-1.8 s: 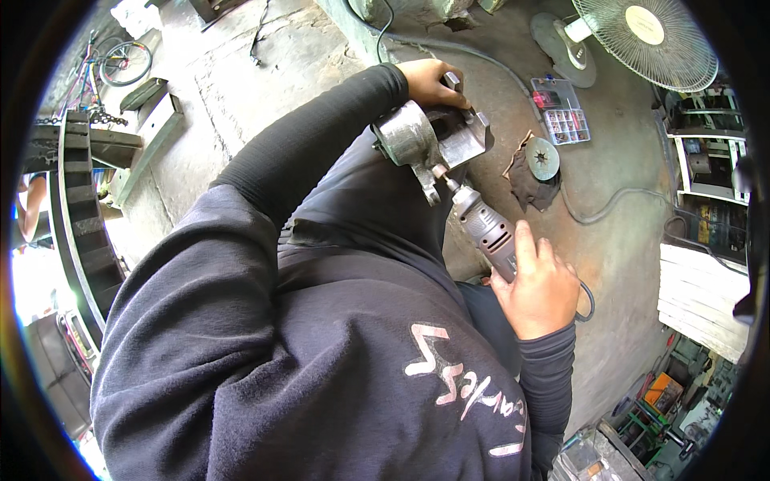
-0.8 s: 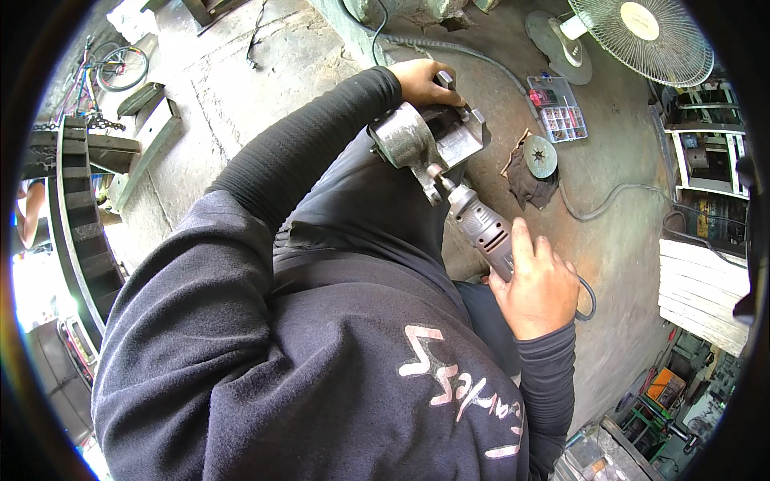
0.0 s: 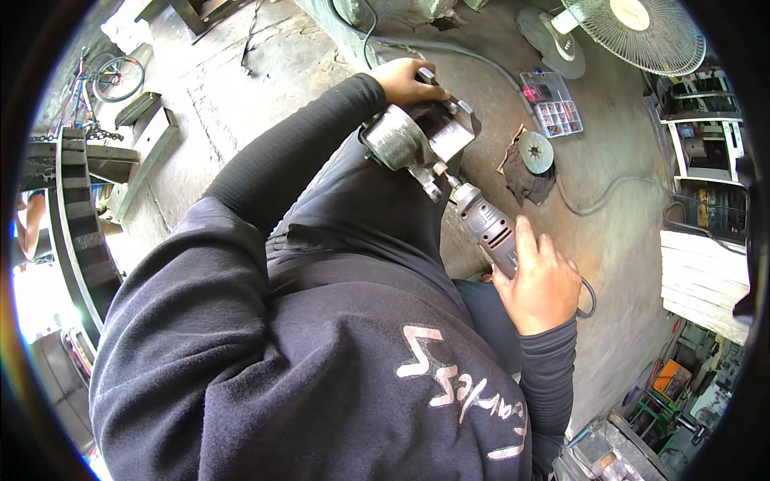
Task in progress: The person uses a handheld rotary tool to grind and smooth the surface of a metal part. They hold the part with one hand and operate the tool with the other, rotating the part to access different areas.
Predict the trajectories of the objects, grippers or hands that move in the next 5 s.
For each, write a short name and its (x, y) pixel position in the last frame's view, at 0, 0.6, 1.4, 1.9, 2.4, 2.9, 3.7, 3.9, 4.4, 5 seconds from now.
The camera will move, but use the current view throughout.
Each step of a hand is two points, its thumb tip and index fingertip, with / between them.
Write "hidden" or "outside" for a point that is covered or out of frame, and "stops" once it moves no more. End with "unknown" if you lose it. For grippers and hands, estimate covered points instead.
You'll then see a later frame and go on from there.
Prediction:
silver metal brake caliper: (420, 135) (395, 139) (392, 152) (391, 152) (390, 152) (388, 150) (386, 149) (385, 148) (380, 149) (376, 147)
gray corded rotary tool: (492, 232) (478, 238) (458, 234) (470, 228) (464, 226) (468, 226) (454, 233) stops
left hand: (447, 96)/(427, 83) (397, 103)/(375, 89) (359, 131)/(348, 120) (355, 133)/(346, 118) (354, 134)/(347, 117) (354, 132)/(348, 115) (353, 129)/(345, 112) (352, 128)/(346, 112) (345, 128)/(341, 112) (344, 127)/(339, 109)
right hand: (502, 270)/(524, 216) (463, 278)/(503, 240) (447, 267)/(485, 236) (453, 263)/(490, 240) (449, 261)/(487, 234) (450, 259)/(489, 232) (442, 264)/(480, 235) (440, 264)/(477, 234) (442, 276)/(478, 237) (451, 279)/(483, 236)

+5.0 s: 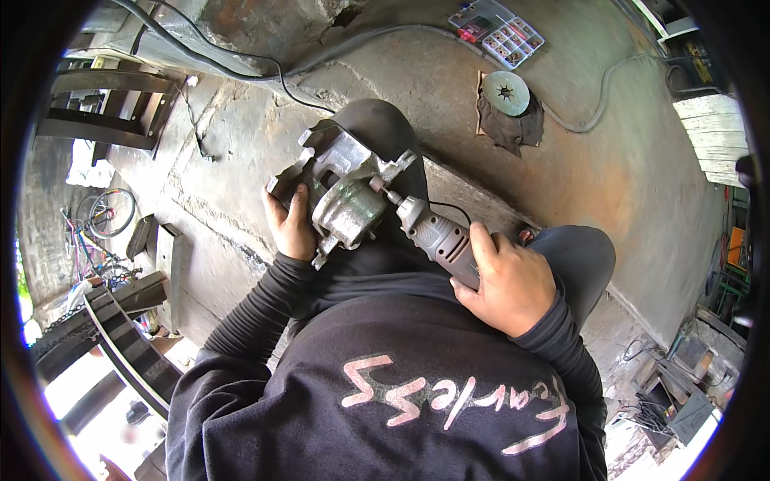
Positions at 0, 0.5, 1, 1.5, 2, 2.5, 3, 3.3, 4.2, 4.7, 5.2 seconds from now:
gray corded rotary tool: (443, 239) (455, 277) (451, 247) (445, 251) (436, 265) (441, 246) (432, 245) (431, 245) (434, 249) (434, 248) (439, 239)
right hand: (462, 286)/(477, 229) (477, 308)/(484, 260) (465, 289)/(481, 236) (459, 291)/(475, 246) (454, 297)/(470, 259) (457, 291)/(474, 241) (447, 287)/(465, 244) (445, 289)/(461, 238) (449, 293)/(467, 251) (447, 292)/(465, 246) (460, 288)/(475, 234)

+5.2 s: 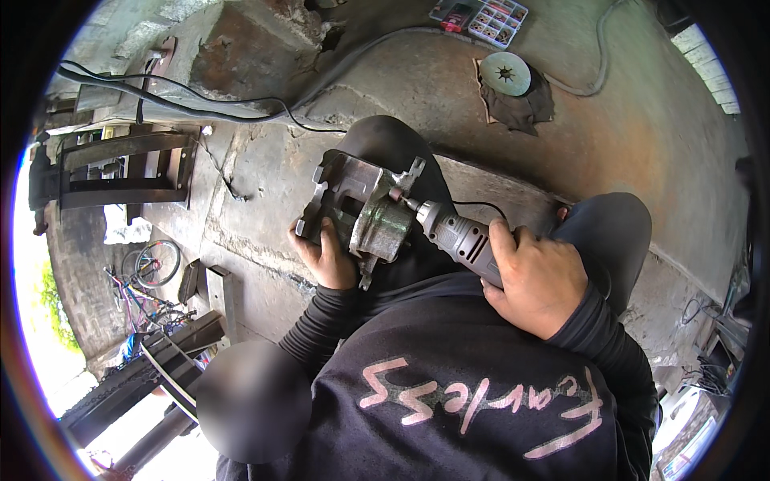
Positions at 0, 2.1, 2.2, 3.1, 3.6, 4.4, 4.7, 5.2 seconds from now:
silver metal brake caliper: (360, 210) (422, 165) (423, 164) (420, 162) stops
gray corded rotary tool: (464, 239) (511, 186) (511, 186) (503, 176) (514, 132) (504, 184) (500, 182) (502, 177)
left hand: (323, 219)/(308, 208) (399, 146)/(400, 121) (398, 146)/(398, 121) (397, 145)/(389, 112) (396, 144)/(396, 119) (395, 145)/(395, 119) (395, 147)/(388, 115) (393, 145)/(390, 121)
right hand: (494, 285)/(498, 228) (581, 196)/(490, 145) (580, 194)/(490, 144) (572, 180)/(480, 130) (586, 139)/(501, 87) (567, 192)/(496, 140) (567, 185)/(488, 137) (567, 188)/(496, 134)

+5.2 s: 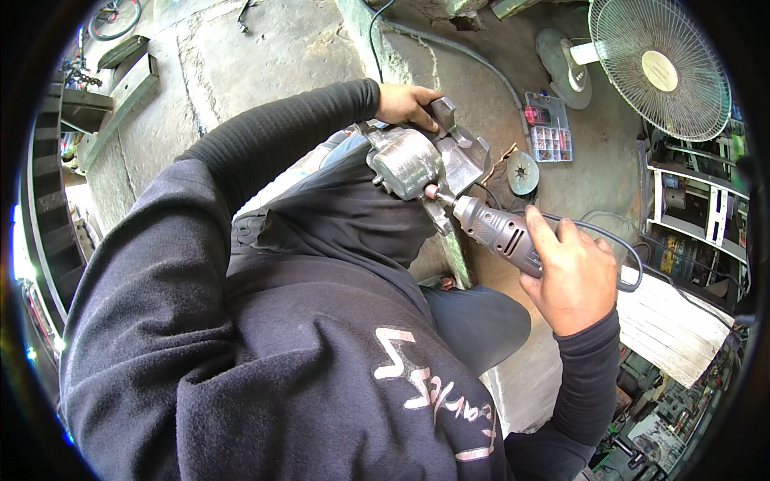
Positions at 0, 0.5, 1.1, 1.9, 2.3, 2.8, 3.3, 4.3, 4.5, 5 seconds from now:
silver metal brake caliper: (427, 159) (417, 157) (402, 145) (421, 153) (430, 158) stops
gray corded rotary tool: (504, 234) (540, 238) (479, 235) (507, 220) (518, 206) (512, 213) (508, 214) (510, 215) (536, 220) (530, 226)
left hand: (436, 132)/(446, 115) (431, 127)/(435, 110) (424, 122)/(417, 116) (436, 131)/(427, 121) stops
right hand: (531, 278)/(534, 213) (519, 269)/(551, 227) (475, 264)/(501, 219) (537, 261)/(532, 190) (571, 221)/(545, 171) (556, 228)/(542, 183) (552, 226)/(536, 179) (556, 231)/(540, 186) (575, 236)/(561, 193) (576, 277)/(564, 195)

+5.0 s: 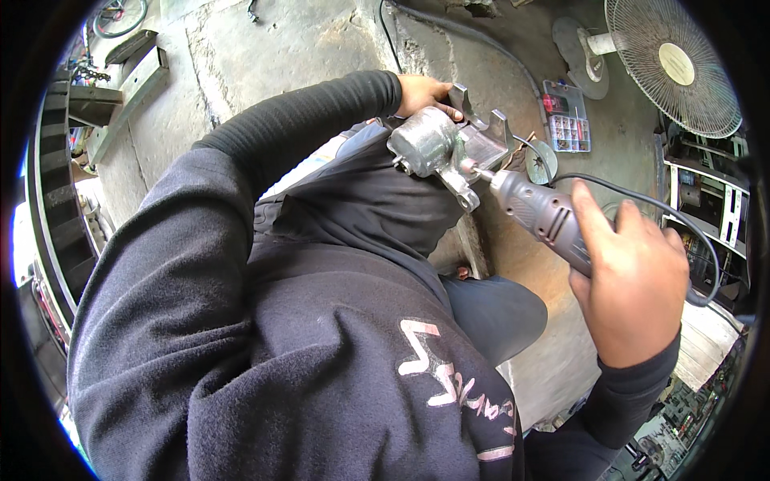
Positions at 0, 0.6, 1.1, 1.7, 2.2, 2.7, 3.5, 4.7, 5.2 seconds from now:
silver metal brake caliper: (449, 142) (447, 147) (420, 136) (418, 132) (417, 130) (413, 130) (409, 128) (405, 120) (399, 113)
gray corded rotary tool: (551, 218) (567, 230) (498, 254) (480, 233) (477, 229) (480, 231) (464, 233) (462, 220) (468, 208)
left hand: (463, 122)/(448, 106) (459, 118)/(455, 95) (394, 110)/(380, 84) (387, 103)/(374, 83) (385, 103)/(373, 82) (384, 102)/(373, 82) (381, 102)/(371, 84) (383, 106)/(390, 95) (385, 109)/(393, 121)
right hand: (595, 271)/(586, 187) (585, 272)/(595, 204) (475, 294)/(516, 250) (456, 271)/(502, 234) (454, 268)/(497, 231) (458, 269)/(499, 231) (448, 275)/(487, 237) (437, 255)/(480, 221) (440, 245)/(485, 210)

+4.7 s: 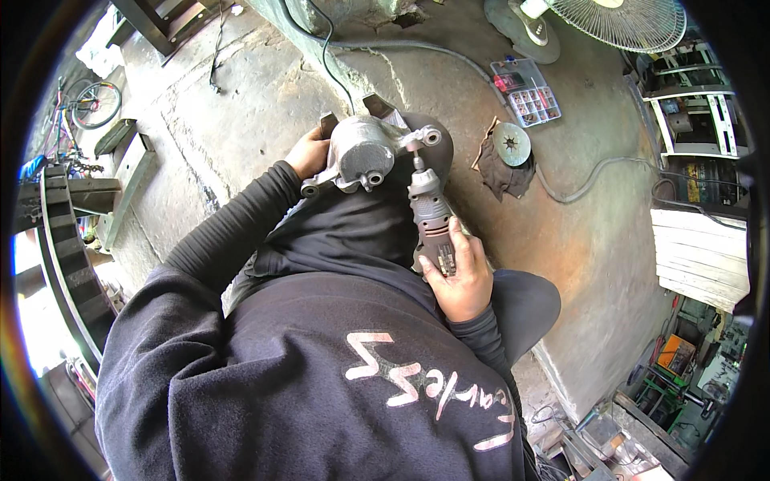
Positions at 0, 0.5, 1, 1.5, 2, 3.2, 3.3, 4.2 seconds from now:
gray corded rotary tool: (433, 221) (434, 207) (419, 210) (416, 209) (421, 205) (414, 206) (415, 212) (443, 214)
left hand: (342, 139)/(347, 127) (345, 141)/(356, 150) stops
right hand: (421, 262)/(449, 217) (419, 251)/(448, 204) (414, 251)/(440, 204) (414, 249)/(440, 202) (411, 248)/(442, 200) (407, 251)/(432, 201) (408, 254)/(432, 205) (424, 256)/(466, 211)

